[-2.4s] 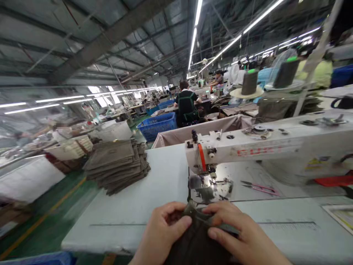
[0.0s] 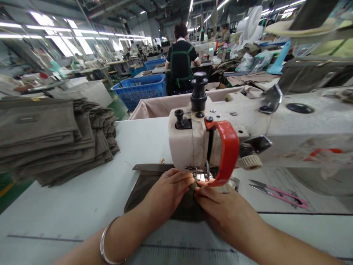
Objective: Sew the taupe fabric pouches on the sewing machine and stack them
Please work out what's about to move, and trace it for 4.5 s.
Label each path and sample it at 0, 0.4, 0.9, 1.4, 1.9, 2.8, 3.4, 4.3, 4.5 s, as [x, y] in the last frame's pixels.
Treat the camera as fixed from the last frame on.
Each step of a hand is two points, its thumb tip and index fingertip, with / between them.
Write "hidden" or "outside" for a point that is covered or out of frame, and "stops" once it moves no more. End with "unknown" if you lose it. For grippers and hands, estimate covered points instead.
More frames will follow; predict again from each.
taupe fabric pouch: [163, 193] [164, 192] [164, 191] [162, 189] [165, 176] [164, 177] [163, 174] [162, 158] [162, 159]
left hand: [188, 187]/[197, 186] [188, 194]/[197, 185] [187, 216]/[201, 198] [190, 202]/[203, 195] [191, 205]/[200, 200] [195, 202]/[200, 206] [191, 202]/[199, 204] [190, 178]/[195, 177] [190, 178]/[195, 178]
right hand: [207, 203]/[196, 206] [207, 205]/[194, 207] [215, 185]/[210, 186] [206, 223]/[199, 227] [211, 212]/[206, 220] [212, 210]/[200, 211] [213, 212]/[199, 208] [207, 196]/[197, 184] [207, 196]/[197, 185]

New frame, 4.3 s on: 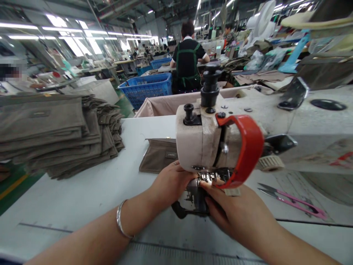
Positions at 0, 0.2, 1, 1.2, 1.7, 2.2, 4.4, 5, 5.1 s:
taupe fabric pouch: [167, 157] [166, 157] [160, 224] [168, 233] [175, 234] [172, 225] [178, 190] [177, 166] [176, 162]
left hand: [194, 178]/[200, 178] [195, 178]/[200, 178] [184, 191]/[200, 191] [187, 194]/[202, 194] [195, 201]/[194, 190] unknown
right hand: [212, 197]/[201, 185] [212, 197]/[202, 186] [210, 207]/[194, 189] [211, 208]/[197, 193] [211, 207]/[203, 199] [210, 208]/[198, 198] [219, 253]/[205, 243] [212, 217]/[200, 208] [212, 213]/[199, 203]

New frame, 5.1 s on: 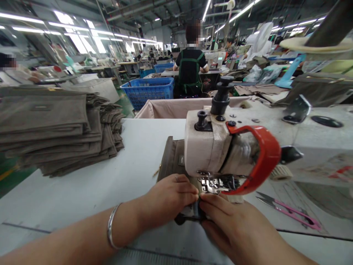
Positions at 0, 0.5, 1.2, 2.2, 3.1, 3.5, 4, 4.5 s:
taupe fabric pouch: [176, 166] [176, 153] [169, 160] [164, 214] [166, 180] [166, 171] [167, 177] [166, 173]
left hand: [194, 203]/[203, 202] [195, 184]/[197, 187] [191, 186]/[196, 186] [209, 262]/[210, 235] [198, 207]/[208, 198] [191, 199]/[196, 194] [199, 204]/[204, 203] [199, 195]/[203, 197]
right hand: [211, 220]/[199, 209] [211, 208]/[200, 199] [209, 208]/[201, 203] [219, 219]/[202, 214] [220, 208]/[202, 195] [223, 193]/[221, 195] [213, 206]/[204, 206] [212, 201]/[203, 199]

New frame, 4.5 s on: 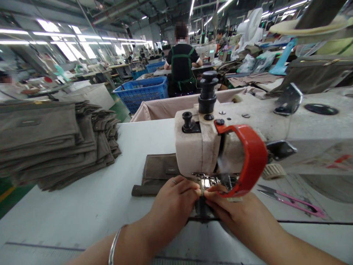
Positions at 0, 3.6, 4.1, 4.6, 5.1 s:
left hand: [200, 195]/[204, 196] [81, 131]/[75, 122] [73, 127]/[66, 119] [12, 138]/[41, 138] [175, 236]/[175, 206]

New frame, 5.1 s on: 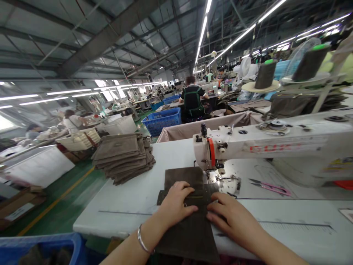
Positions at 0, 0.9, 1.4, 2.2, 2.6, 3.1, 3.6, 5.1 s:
taupe fabric pouch: [185, 212] [204, 242] [208, 240] [201, 231] [176, 213] [191, 192] [190, 187] [191, 187]
left hand: [195, 210]/[194, 192] [201, 217]/[200, 210] [202, 214]/[198, 208] [195, 205]/[195, 203] [191, 187]/[191, 188] [204, 176]/[205, 174] [205, 185]/[211, 181] [205, 185]/[213, 182]
right hand: [210, 216]/[208, 213] [221, 222]/[222, 227] [222, 221]/[226, 229] [223, 224]/[216, 214] [199, 209]/[190, 209] [215, 194]/[206, 188] [215, 192]/[206, 186] [219, 193]/[208, 188]

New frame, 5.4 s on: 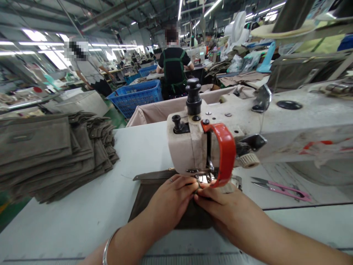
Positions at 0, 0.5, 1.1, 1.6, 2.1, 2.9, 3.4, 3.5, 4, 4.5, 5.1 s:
taupe fabric pouch: [168, 200] [167, 199] [165, 197] [164, 185] [166, 186] [165, 184] [164, 172] [163, 169] [161, 163] [158, 217] [172, 236]
left hand: [195, 200]/[203, 189] [193, 219]/[206, 200] [190, 216]/[205, 202] [197, 206]/[206, 198] [199, 211]/[206, 210] [197, 210]/[205, 208] [195, 195]/[201, 195] [195, 190]/[200, 191] [191, 180]/[194, 179] [196, 192]/[200, 190] [187, 203]/[198, 186]
right hand: [212, 207]/[196, 204] [218, 186]/[214, 187] [213, 226]/[213, 230] [212, 219]/[204, 221] [219, 217]/[211, 222] [217, 216]/[205, 214] [214, 203]/[201, 196] [213, 202]/[201, 194] [212, 201]/[200, 193] [213, 202]/[201, 195] [214, 204]/[200, 200]

